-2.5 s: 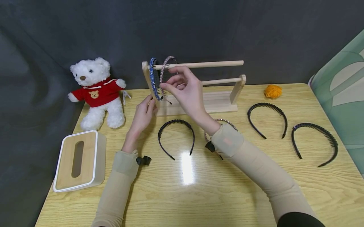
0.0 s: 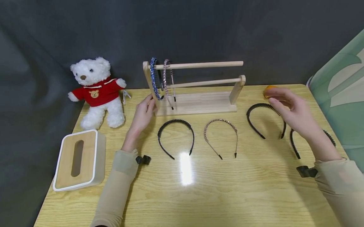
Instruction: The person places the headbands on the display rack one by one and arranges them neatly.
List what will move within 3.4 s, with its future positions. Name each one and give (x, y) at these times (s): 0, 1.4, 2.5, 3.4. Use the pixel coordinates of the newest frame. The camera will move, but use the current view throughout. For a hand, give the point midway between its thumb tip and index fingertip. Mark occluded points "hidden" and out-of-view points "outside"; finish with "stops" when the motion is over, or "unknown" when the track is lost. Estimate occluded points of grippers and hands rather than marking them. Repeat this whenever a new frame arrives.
right hand: (271, 96) (327, 124) (327, 131) unknown

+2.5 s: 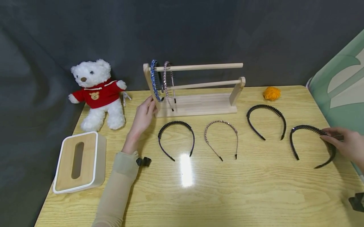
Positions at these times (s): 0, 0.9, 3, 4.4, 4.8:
navy beaded headband: (313, 139) hidden (316, 120) (303, 108) (301, 102)

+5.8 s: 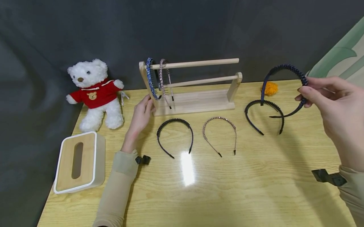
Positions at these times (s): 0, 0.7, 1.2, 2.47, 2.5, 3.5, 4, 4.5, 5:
navy beaded headband: (285, 84) (280, 76) (277, 71) (265, 60) (264, 59) (249, 57) (242, 56) (233, 56) (226, 57)
right hand: (307, 85) (303, 76) (299, 72) (284, 60) (284, 59) (262, 57) (255, 55) (243, 54) (235, 56)

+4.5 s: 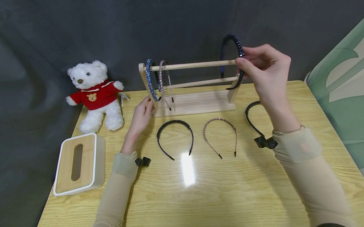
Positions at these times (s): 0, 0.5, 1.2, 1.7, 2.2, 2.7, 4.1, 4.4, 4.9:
navy beaded headband: (233, 57) (226, 59) (216, 59) (207, 61) (199, 62) (189, 64) (177, 72) (177, 73) (177, 77)
right hand: (243, 55) (235, 57) (223, 59) (213, 60) (203, 62) (193, 65) (179, 74) stops

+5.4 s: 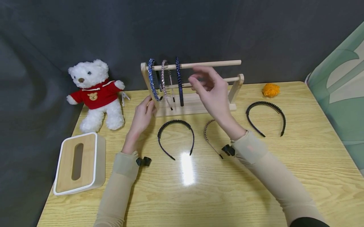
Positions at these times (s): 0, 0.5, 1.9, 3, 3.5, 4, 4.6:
right hand: (196, 74) (221, 74) (268, 81) (275, 94) (275, 100) (272, 102) (270, 104)

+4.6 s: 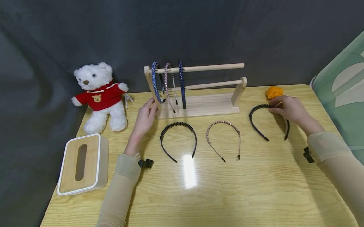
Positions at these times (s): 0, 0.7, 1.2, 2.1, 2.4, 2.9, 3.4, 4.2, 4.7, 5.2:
black toothed headband: (270, 117) (269, 117) (273, 117) (273, 116) (273, 115) (271, 113) (270, 111) (270, 99) (272, 93) (275, 88)
right hand: (274, 106) (276, 108) (284, 108) (289, 107) (289, 107) (289, 106) (289, 108) (289, 96) (292, 90) (294, 87)

